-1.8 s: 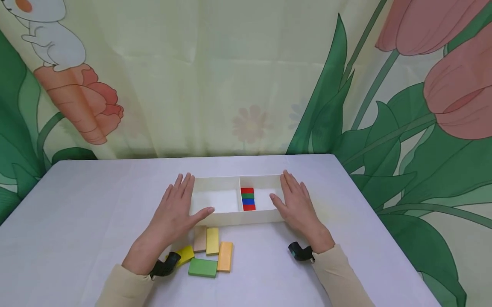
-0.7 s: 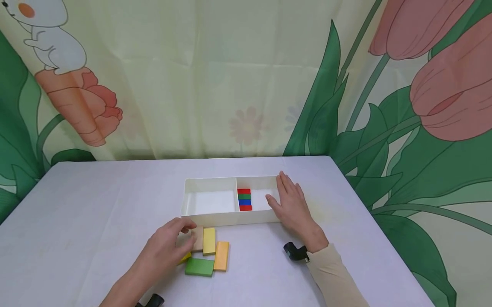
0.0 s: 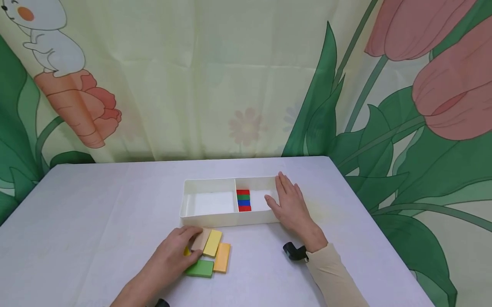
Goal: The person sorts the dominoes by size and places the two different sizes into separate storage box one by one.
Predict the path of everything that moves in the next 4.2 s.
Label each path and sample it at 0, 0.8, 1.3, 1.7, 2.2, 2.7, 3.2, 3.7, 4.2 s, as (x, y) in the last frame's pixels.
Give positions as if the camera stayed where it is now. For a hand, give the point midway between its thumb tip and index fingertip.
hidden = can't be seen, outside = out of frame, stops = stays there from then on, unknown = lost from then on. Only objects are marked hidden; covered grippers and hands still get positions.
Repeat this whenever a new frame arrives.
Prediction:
beige wooden domino: (201, 240) (201, 239) (199, 237) (202, 230) (203, 211) (212, 200) (220, 195) (223, 196) (224, 198)
left hand: (204, 244) (203, 243) (200, 239) (203, 232) (203, 214) (212, 200) (220, 196) (224, 197) (226, 195)

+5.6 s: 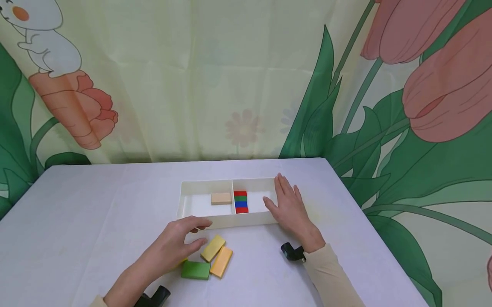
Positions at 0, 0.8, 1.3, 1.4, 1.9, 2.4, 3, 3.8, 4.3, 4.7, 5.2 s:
pale yellow domino: (214, 248) (212, 244) (210, 242) (210, 241) (210, 235) (213, 224) (214, 208) (216, 206) (219, 206) stops
left hand: (211, 234) (216, 247) (214, 245) (214, 244) (214, 237) (216, 226) (216, 210) (219, 205) (223, 204) stops

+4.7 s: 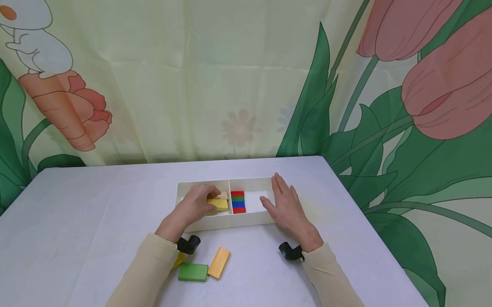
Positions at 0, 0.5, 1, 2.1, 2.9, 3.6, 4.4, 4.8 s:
orange domino: (219, 263) (219, 263) (219, 263) (219, 263) (219, 263) (219, 261) (223, 253) (222, 251)
left hand: (221, 203) (222, 203) (220, 199) (215, 210) (214, 230) (230, 258) (227, 256) (227, 254)

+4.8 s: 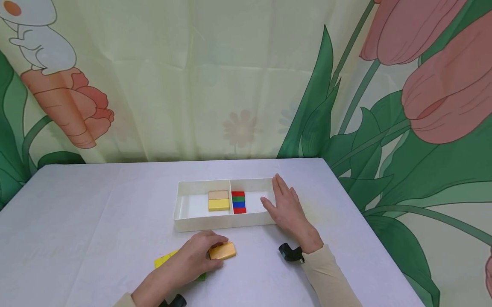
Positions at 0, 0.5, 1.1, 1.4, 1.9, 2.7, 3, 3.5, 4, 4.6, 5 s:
orange domino: (223, 252) (220, 247) (215, 236) (214, 225) (211, 208) (218, 207) (219, 208) stops
left hand: (228, 255) (223, 251) (220, 239) (218, 228) (213, 210) (219, 209) (220, 210) (221, 212) (222, 211) (216, 204) (211, 214)

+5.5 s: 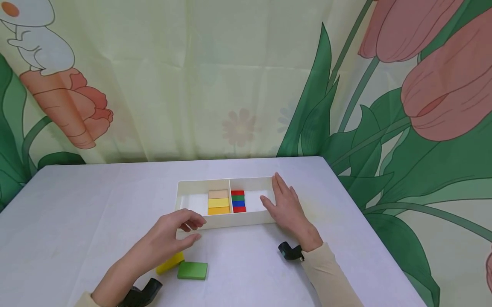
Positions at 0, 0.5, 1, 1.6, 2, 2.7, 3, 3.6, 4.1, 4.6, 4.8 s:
green domino: (193, 270) (193, 270) (193, 270) (196, 261) (198, 254) (200, 245) (200, 236) (198, 208) (196, 200) (199, 200) (200, 199)
left hand: (204, 233) (204, 256) (202, 274) (205, 268) (205, 261) (203, 250) (202, 239) (199, 213) (197, 203) stops

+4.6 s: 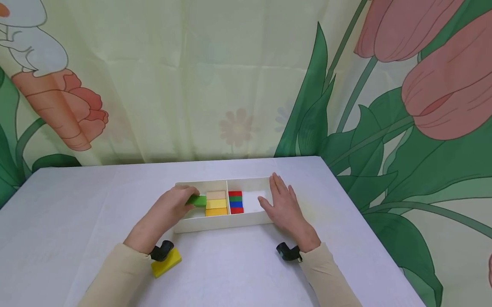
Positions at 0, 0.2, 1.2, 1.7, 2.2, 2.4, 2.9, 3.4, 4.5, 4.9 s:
bright yellow domino: (167, 263) (167, 263) (167, 263) (167, 263) (167, 263) (167, 263) (167, 263) (166, 261) (171, 253) (177, 245)
left hand: (197, 204) (196, 202) (198, 200) (197, 202) (186, 216) (182, 223) (177, 244) (175, 260) (178, 259) (182, 250)

